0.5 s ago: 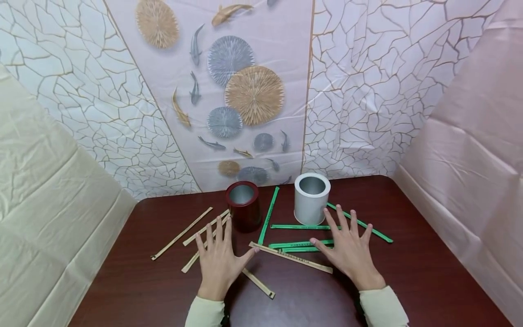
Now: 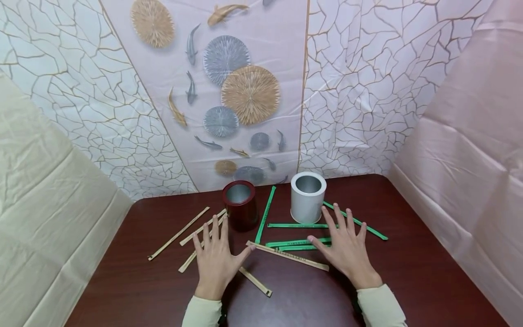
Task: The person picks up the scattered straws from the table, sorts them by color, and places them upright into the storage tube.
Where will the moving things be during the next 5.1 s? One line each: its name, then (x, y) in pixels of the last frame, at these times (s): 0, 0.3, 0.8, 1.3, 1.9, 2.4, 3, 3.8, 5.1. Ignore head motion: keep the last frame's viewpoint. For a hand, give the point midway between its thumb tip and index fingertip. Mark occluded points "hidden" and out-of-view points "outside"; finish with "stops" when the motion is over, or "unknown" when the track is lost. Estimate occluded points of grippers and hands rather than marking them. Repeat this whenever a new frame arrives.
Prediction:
tan paper-wrapped straw: (240, 269) (240, 269) (240, 269) (240, 269) (240, 269) (241, 268) (259, 251) (283, 181) (303, 176)
right hand: (320, 221) (322, 216) (322, 194) (313, 180) (312, 181) stops

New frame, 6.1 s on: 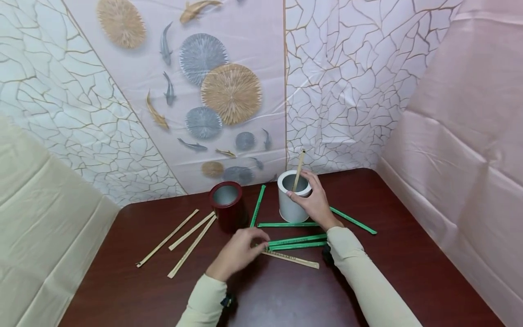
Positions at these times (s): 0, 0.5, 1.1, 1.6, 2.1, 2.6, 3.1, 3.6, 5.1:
tan paper-wrapped straw: (279, 255) (277, 254) (278, 252) (281, 212) (272, 153) (291, 167) (304, 185) stops
tan paper-wrapped straw: (193, 245) (193, 245) (193, 245) (193, 245) (193, 245) (193, 245) (193, 245) hidden (190, 225)
left hand: (276, 241) (280, 254) (282, 252) (286, 214) (281, 156) (297, 170) (300, 181) (244, 197) (197, 217)

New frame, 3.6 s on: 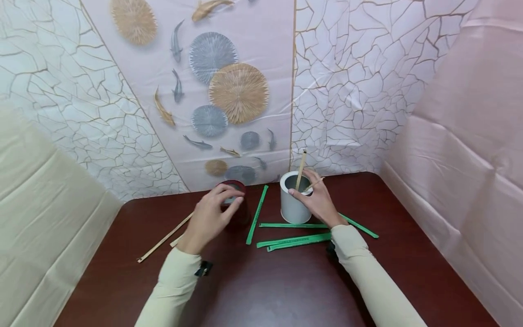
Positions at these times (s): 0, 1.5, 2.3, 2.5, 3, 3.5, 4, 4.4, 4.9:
tan paper-wrapped straw: hidden (193, 222) (225, 157) (244, 153) (274, 166) (286, 178) stops
left hand: (248, 196) (200, 215) (232, 155) (249, 150) (278, 162) (290, 176) (269, 174) (212, 190) (203, 219)

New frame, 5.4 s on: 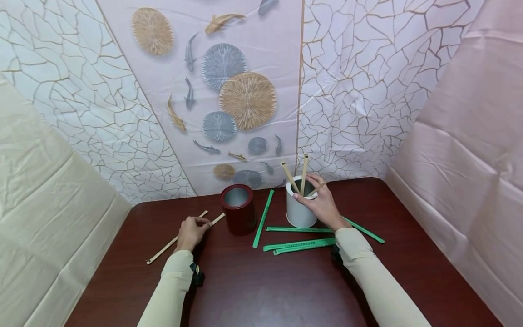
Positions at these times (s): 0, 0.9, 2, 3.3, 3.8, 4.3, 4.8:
tan paper-wrapped straw: (205, 228) (201, 197) (262, 160) (290, 184) stops
left hand: (217, 222) (205, 197) (269, 163) (279, 183) (212, 200) (187, 224) (189, 231)

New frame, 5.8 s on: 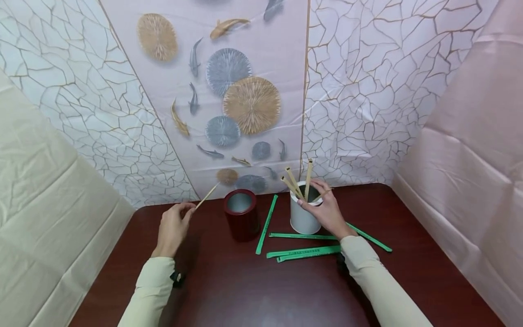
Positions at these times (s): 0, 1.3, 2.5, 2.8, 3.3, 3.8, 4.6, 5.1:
tan paper-wrapped straw: (195, 209) (302, 161) (321, 185) stops
left hand: (202, 207) (305, 160) (301, 181) (262, 175) (246, 196) stops
right hand: (308, 191) (308, 191) (308, 190) (310, 190) (310, 190) (309, 187) (340, 195) (353, 220)

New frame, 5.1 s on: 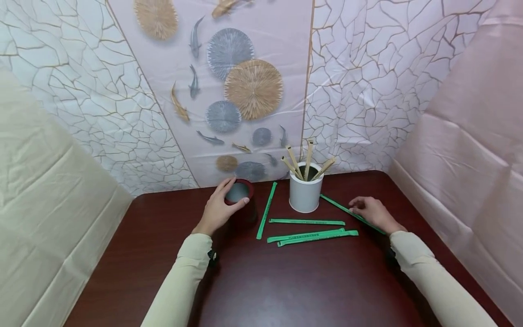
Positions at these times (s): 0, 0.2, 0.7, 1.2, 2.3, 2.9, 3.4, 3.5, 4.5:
green paper-wrapped straw: (352, 213) (350, 211) (370, 186) (310, 148) (230, 194) (224, 194) stops
green paper-wrapped straw: (318, 237) (318, 237) (318, 237) (318, 237) (318, 237) (318, 237) (318, 237) (316, 238) (309, 195)
right hand: (352, 207) (352, 209) (369, 182) (314, 152) (245, 187) (296, 194) (320, 233) (320, 237) (310, 195)

